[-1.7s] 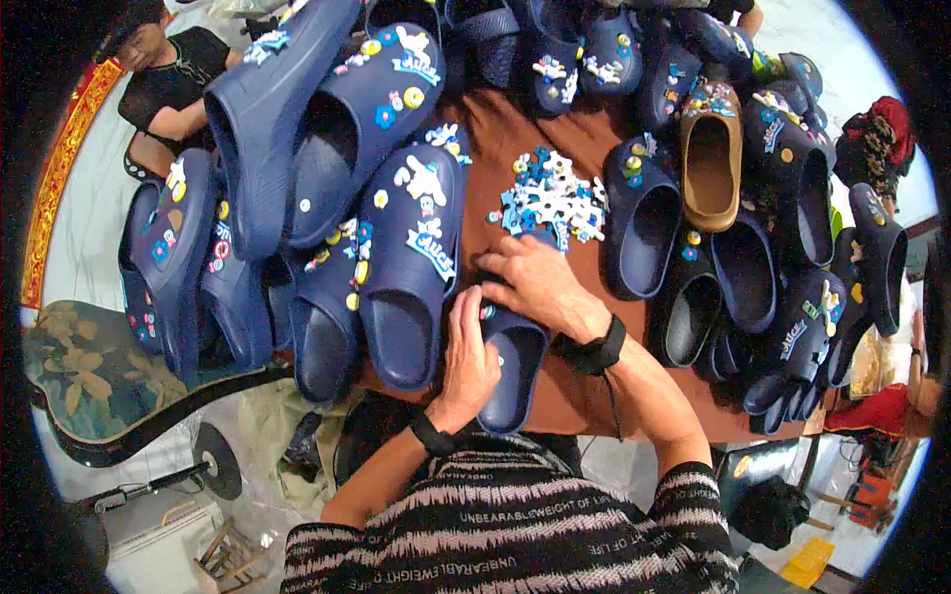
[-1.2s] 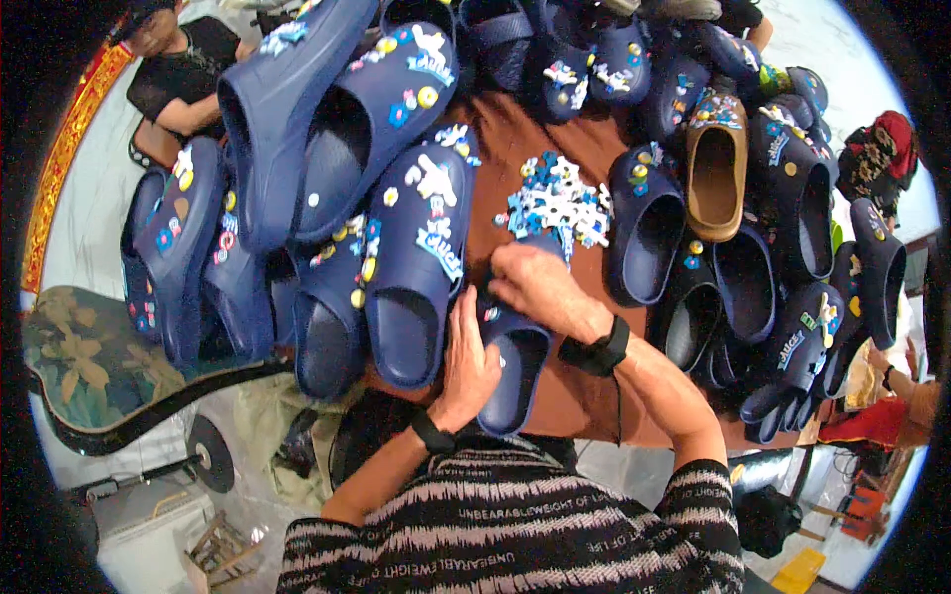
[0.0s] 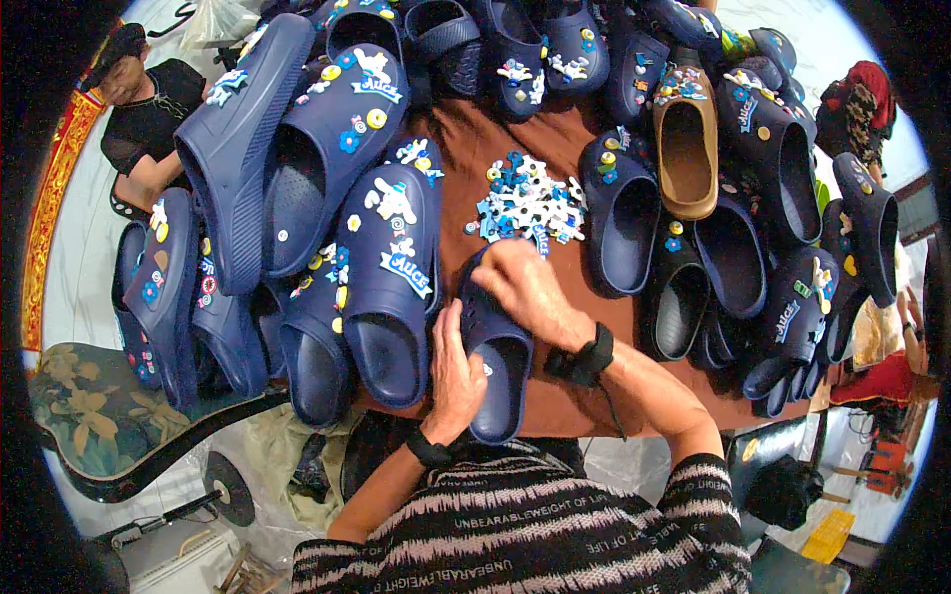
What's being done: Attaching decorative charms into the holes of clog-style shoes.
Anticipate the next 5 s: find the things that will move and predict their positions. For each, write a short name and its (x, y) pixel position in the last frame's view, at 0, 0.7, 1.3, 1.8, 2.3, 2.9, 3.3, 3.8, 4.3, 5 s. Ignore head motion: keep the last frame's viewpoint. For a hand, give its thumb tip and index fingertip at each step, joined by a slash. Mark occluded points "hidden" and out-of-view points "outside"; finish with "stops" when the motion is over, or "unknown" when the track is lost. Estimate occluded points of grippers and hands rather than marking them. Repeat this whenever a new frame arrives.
white cartoon character charm: hidden hidden (544, 236) (521, 272) (519, 272) (520, 271) (518, 264) (514, 266) (516, 261) (505, 255)
left hand: (469, 352)/(450, 302) (470, 352)/(467, 304) (468, 363)/(473, 312) stops
right hand: (476, 275)/(491, 272) (566, 205)/(572, 193) (545, 250)/(540, 235) (547, 283)/(535, 268) (551, 289)/(531, 274) (540, 282)/(532, 263) (542, 282)/(536, 266) (541, 290)/(526, 278) (533, 272)/(530, 256) (528, 268)/(524, 251)

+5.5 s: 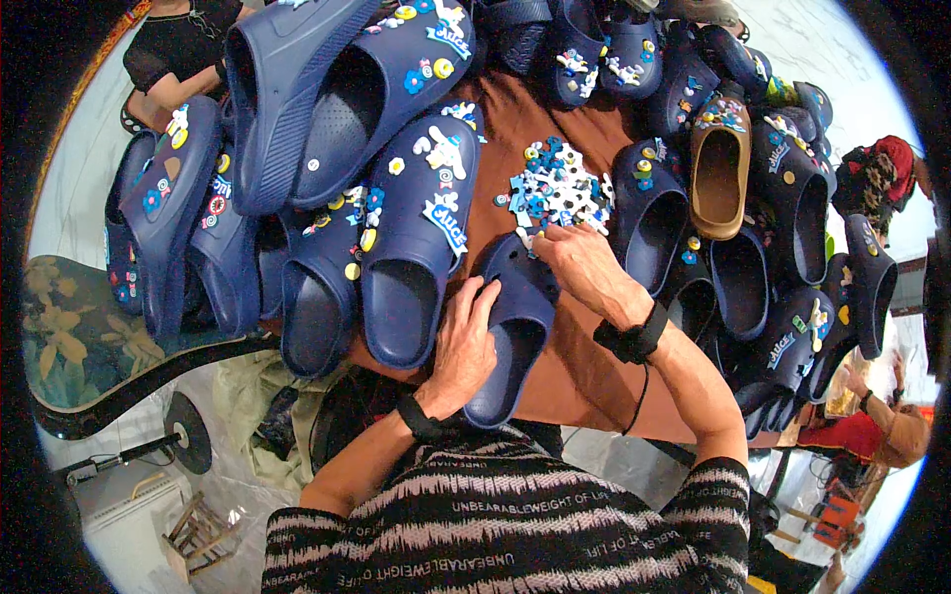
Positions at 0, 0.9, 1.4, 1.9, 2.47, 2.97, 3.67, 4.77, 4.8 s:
blue flower charm: hidden hidden hidden (567, 226) (555, 257) (549, 246) stops
left hand: (480, 331)/(492, 283) (479, 330)/(491, 281) (478, 332)/(492, 282) (526, 326)/(522, 287) (537, 285)/(539, 247) (533, 278)/(535, 251) (532, 275)/(538, 242) (517, 272)/(535, 240) (516, 276)/(534, 244)
right hand: (554, 257)/(545, 251) (577, 237)/(569, 223) (541, 204)/(536, 194) (568, 236)/(580, 231) (559, 273)/(564, 258) (554, 258)/(561, 247) (554, 271)/(554, 254) stops

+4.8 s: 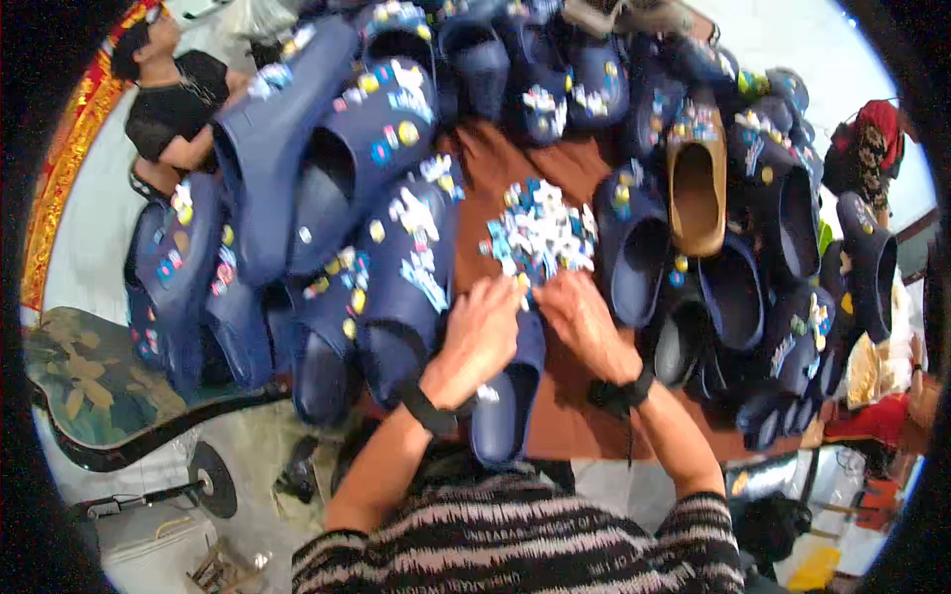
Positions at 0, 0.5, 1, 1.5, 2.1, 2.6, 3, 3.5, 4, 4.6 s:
blue flower charm: hidden hidden hidden hidden hidden hidden hidden hidden (568, 229) (546, 314)
left hand: (506, 319)/(520, 287) (506, 316)/(523, 284) (509, 306)/(521, 286) (500, 293)/(520, 274) (510, 303)/(521, 282) (531, 319)/(529, 284) (532, 320)/(527, 289) (536, 317)/(530, 287) (522, 339)/(523, 300) (500, 365)/(490, 327)
right hand: (547, 310)/(539, 298) (536, 309)/(537, 296) (537, 311)/(540, 309) (539, 299)/(537, 285) (523, 320)/(529, 299) (587, 259)/(585, 256) (587, 223)/(581, 218) (583, 220)/(581, 213) (575, 228)/(576, 230) (550, 323)/(554, 313)

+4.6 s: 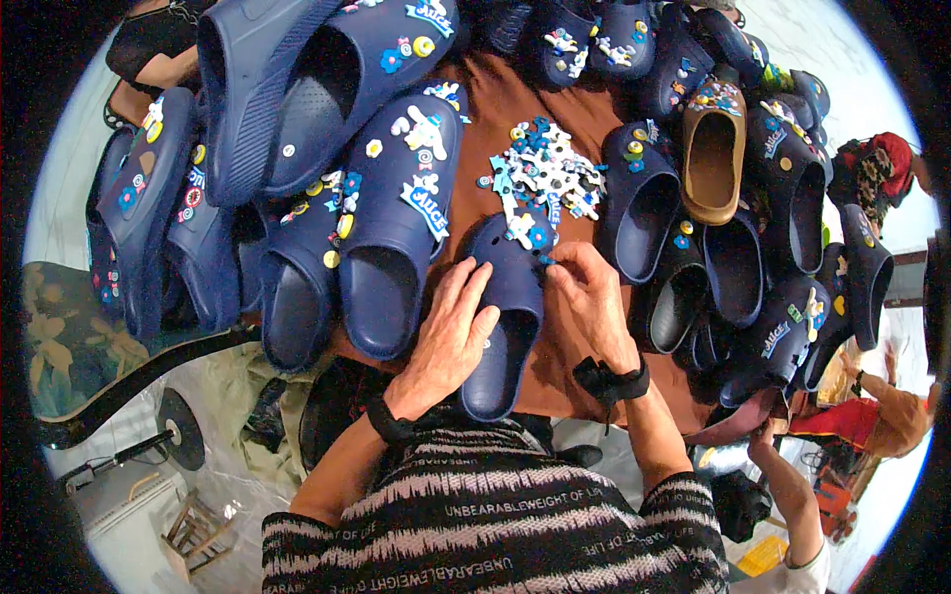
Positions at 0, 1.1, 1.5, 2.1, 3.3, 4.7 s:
blue flower charm: (545, 260) hidden hidden (494, 239) stops
left hand: (493, 311)/(483, 268) (500, 314)/(478, 272) (497, 313)/(479, 272) (495, 316)/(479, 273) (509, 309)/(506, 270) unknown
right hand: (550, 270)/(554, 259) (499, 260)/(499, 247) (503, 261)/(498, 243) (496, 186)/(485, 172) (549, 270)/(546, 256) (595, 223)/(585, 213)

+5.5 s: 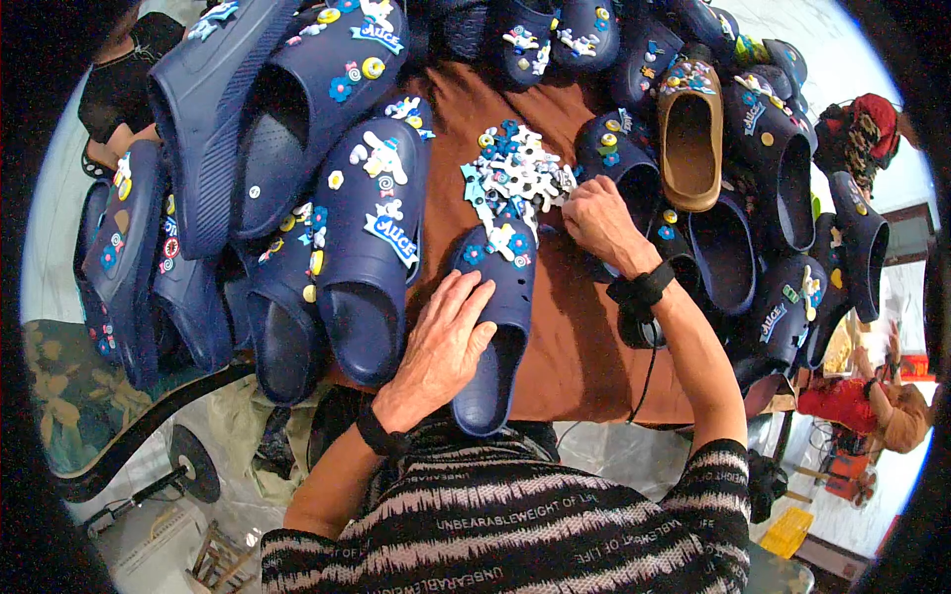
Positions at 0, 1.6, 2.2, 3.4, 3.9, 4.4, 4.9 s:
small red, white and yellow charm: hidden (545, 276) (527, 278) (525, 282) (528, 291) stops
small red and blue charm: hidden hidden hidden hidden hidden (547, 239) (528, 295)
right hand: (570, 219)/(571, 216) (544, 274)/(545, 272) (530, 291)/(529, 279) (539, 301)/(513, 286) (564, 246)/(555, 238) (557, 250)/(554, 243) (532, 309)/(531, 294)

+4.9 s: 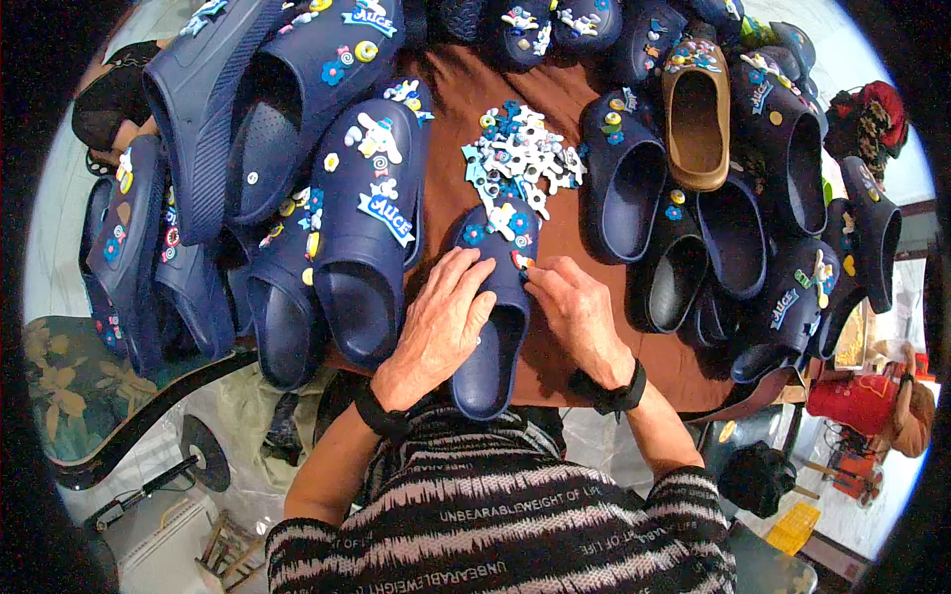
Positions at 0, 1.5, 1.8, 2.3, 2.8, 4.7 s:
small blue and white charm: hidden hidden (511, 193) (519, 218) (566, 216) hidden
left hand: (489, 295)/(487, 263) (477, 325)/(477, 271) (493, 316)/(473, 266) (453, 298)/(457, 261) (471, 301)/(476, 271) (496, 335)/(453, 267)
right hand: (534, 290)/(532, 275) (502, 191)/(495, 180) (519, 197)/(514, 192) (531, 223)/(526, 212) (568, 222)/(564, 211) (488, 290)/(483, 282)

